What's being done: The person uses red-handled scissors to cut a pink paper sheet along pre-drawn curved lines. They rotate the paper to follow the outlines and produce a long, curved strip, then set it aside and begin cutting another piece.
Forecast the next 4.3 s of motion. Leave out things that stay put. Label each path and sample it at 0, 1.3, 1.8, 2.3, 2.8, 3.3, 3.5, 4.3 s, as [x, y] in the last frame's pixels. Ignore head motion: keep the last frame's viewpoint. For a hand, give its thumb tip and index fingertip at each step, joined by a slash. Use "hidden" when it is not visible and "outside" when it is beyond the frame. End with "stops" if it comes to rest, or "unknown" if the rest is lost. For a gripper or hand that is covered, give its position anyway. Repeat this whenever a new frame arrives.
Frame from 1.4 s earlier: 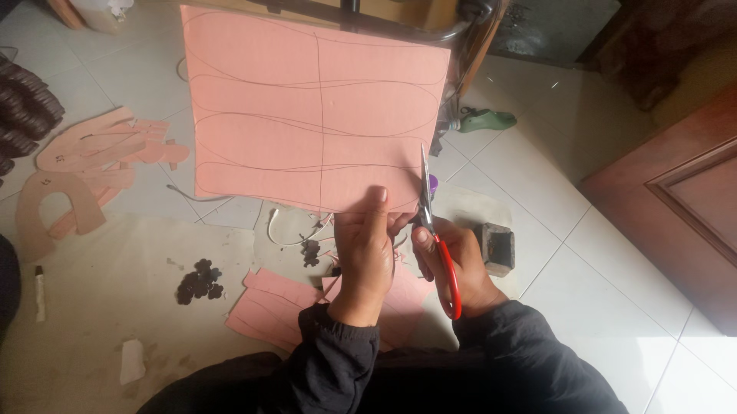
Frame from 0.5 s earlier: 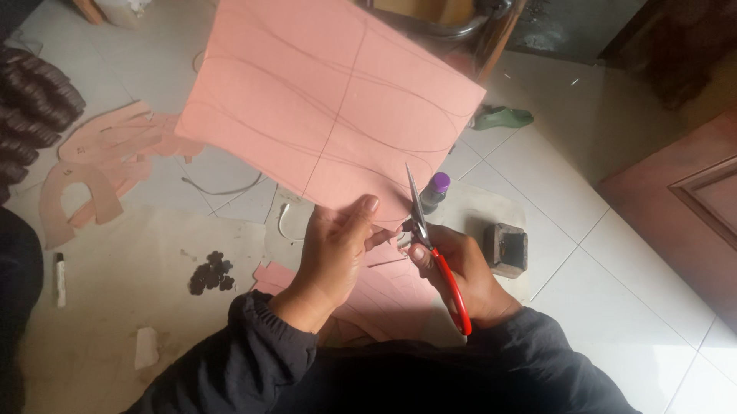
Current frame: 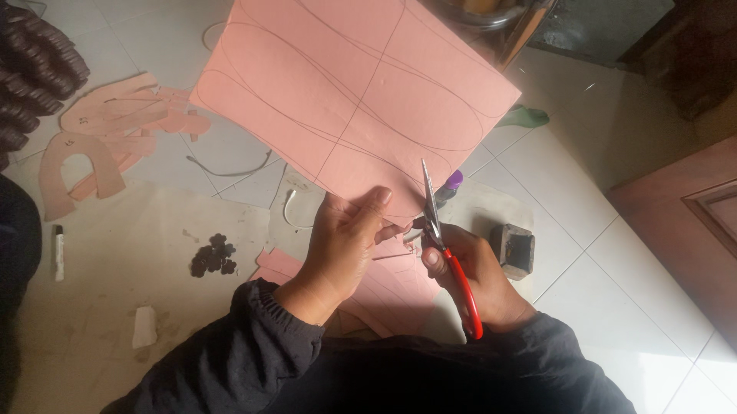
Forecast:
pink paper sheet with drawn curves: [358, 106] [364, 100] [362, 105] [377, 110] [390, 117] [401, 125] stops
left hand: [387, 189]/[396, 222] [392, 189]/[397, 224] [385, 192]/[404, 217] [383, 194]/[388, 202] [393, 199]/[395, 209] [394, 206]/[399, 222] [395, 208]/[398, 221] [389, 202]/[385, 209]
right hand: [422, 251]/[414, 247] [429, 246]/[428, 255] [421, 253]/[427, 263] [416, 254]/[416, 245] [419, 253]/[419, 259] [418, 258]/[432, 269] [418, 257]/[426, 270] [419, 253]/[423, 265]

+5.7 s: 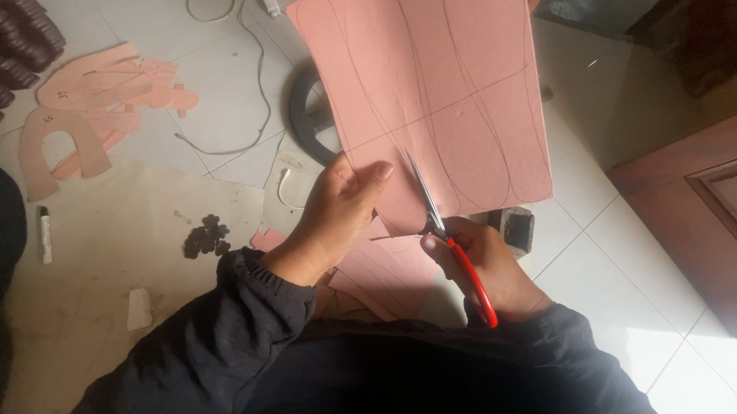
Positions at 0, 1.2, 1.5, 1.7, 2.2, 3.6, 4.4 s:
red-handled scissors: [444, 237] [427, 229] [424, 233] [423, 238] [430, 238] [437, 246] [441, 248]
pink paper sheet with drawn curves: [426, 116] [426, 120] [428, 132] [435, 142] [441, 137] [433, 134] [430, 142]
left hand: [390, 170]/[390, 169] [386, 173]/[379, 159] [378, 169]/[380, 173] [381, 171]/[381, 173] [385, 173]/[387, 167] [389, 184]/[388, 183] [394, 194]/[395, 190]
right hand: [425, 238]/[432, 247] [419, 222]/[428, 265] [427, 227]/[415, 264] [440, 223]/[402, 278] [453, 227]/[416, 271] [428, 265]/[427, 278] [433, 257]/[429, 262]

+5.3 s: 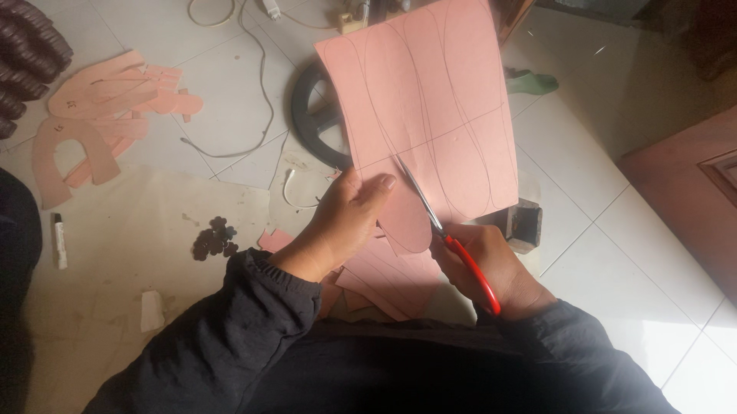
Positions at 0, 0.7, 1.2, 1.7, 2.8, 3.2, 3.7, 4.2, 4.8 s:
red-handled scissors: [443, 233] [428, 237] [429, 241] [435, 243] [437, 236] [437, 240] [447, 243] stops
pink paper sheet with drawn curves: [424, 129] [419, 117] [432, 142] [443, 148] [439, 147] [433, 148] [445, 152] [440, 149] [445, 156]
left hand: [391, 179]/[387, 176] [375, 164]/[371, 168] [376, 175]/[372, 184] [395, 194]/[402, 198] [397, 192]/[403, 200] [384, 167]/[392, 165] [397, 181]/[395, 185] [391, 180]/[391, 184] [400, 187]/[400, 192]
right hand: [435, 245]/[437, 252] [417, 250]/[421, 269] [425, 258]/[412, 270] [433, 261]/[427, 268] [437, 252]/[432, 251] [430, 256]/[429, 260] [437, 251]/[424, 247] [438, 249]/[430, 250] [444, 255]/[427, 240]

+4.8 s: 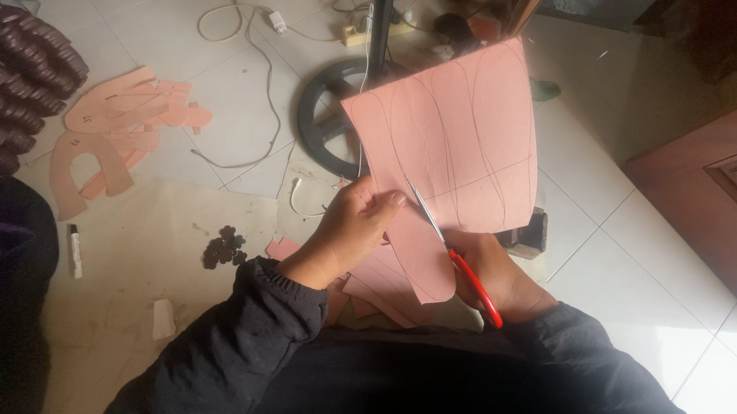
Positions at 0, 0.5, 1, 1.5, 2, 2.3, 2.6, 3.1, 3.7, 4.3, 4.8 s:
red-handled scissors: [448, 248] [447, 244] [450, 246] [452, 249] [450, 249] [453, 253] [456, 250] [460, 237] stops
pink paper sheet with drawn curves: [447, 164] [442, 161] [442, 168] [446, 176] [447, 176] [444, 182] [446, 180] [458, 167] [460, 166] [464, 164] [464, 160]
right hand: [447, 260]/[431, 246] [433, 259]/[432, 250] [440, 262]/[433, 255] [437, 270]/[434, 261] [439, 268]/[432, 255] [437, 275]/[438, 271] [442, 270]/[438, 269] [443, 267]/[438, 257] [445, 270]/[446, 268] [446, 270]/[441, 263] [446, 268]/[451, 268]

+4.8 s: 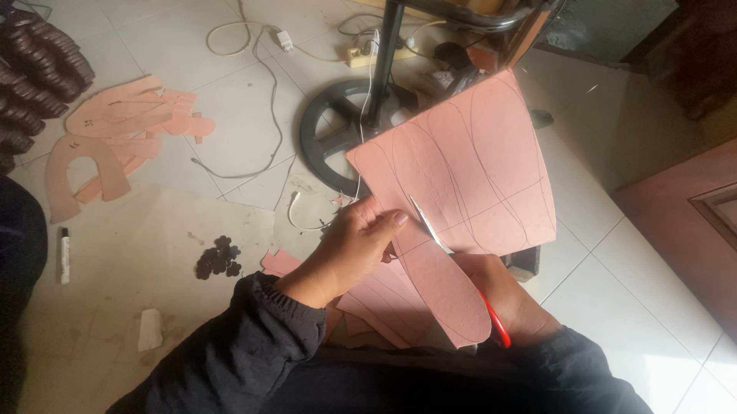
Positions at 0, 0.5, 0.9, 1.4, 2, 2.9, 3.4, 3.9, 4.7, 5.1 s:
red-handled scissors: [454, 261] [452, 254] [448, 249] [446, 248] [447, 255] [445, 251] [444, 252] [445, 252] [446, 249] [441, 242]
pink paper sheet with drawn curves: [459, 189] [460, 191] [462, 190] [462, 190] [460, 196] [458, 199] [465, 205] [468, 204] [471, 201] [463, 199]
left hand: [404, 214]/[409, 218] [409, 220]/[409, 227] [411, 224]/[414, 230] [401, 207]/[402, 214] [398, 213]/[399, 220] [401, 215]/[401, 224] [409, 223]/[410, 230] [409, 222]/[406, 231] [408, 219]/[406, 228] [393, 191]/[397, 198]
right hand: [440, 291]/[444, 291] [441, 293]/[443, 282] [444, 291]/[443, 276] [441, 291]/[439, 279] [444, 300]/[447, 287] [439, 300]/[445, 291] [437, 301]/[443, 288] [442, 292]/[442, 282] [438, 286]/[450, 284] [432, 292]/[434, 283]

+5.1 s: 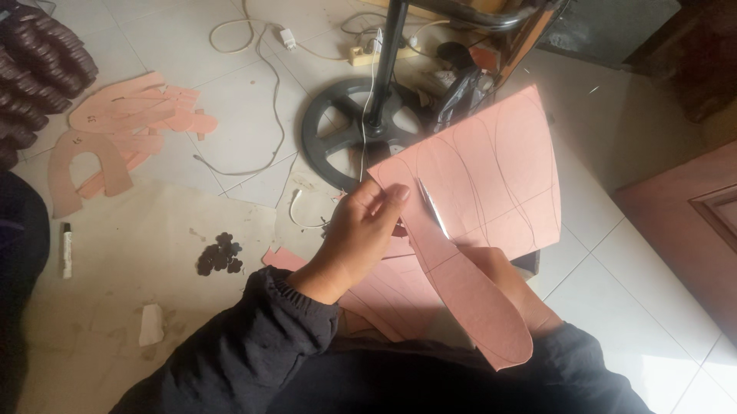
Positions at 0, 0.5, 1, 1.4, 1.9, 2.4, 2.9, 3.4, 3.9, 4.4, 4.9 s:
red-handled scissors: [449, 240] [453, 269] [454, 266] [446, 250] [449, 257] [445, 248] [443, 243] [443, 244] [444, 243] stops
pink paper sheet with drawn curves: [472, 198] [475, 222] [475, 219] [468, 216] [471, 225] [466, 222] [466, 220] [468, 223] [467, 220] [475, 221] [476, 222]
left hand: [404, 190]/[406, 196] [413, 209]/[411, 209] [412, 207]/[414, 199] [409, 206]/[410, 202] [415, 213]/[411, 216] [416, 215]/[416, 215] [414, 214]/[416, 213] [421, 224]/[426, 222] [420, 218]/[424, 219] [420, 211]/[425, 214] [420, 210]/[426, 211]
right hand: [440, 289]/[441, 281] [437, 304]/[448, 299] [440, 301]/[443, 291] [439, 294]/[443, 284] [440, 287]/[445, 287] [439, 285]/[441, 272] [438, 286]/[436, 278] [433, 275]/[432, 269] [436, 276]/[430, 267] [440, 275]/[440, 265] [441, 274]/[441, 273]

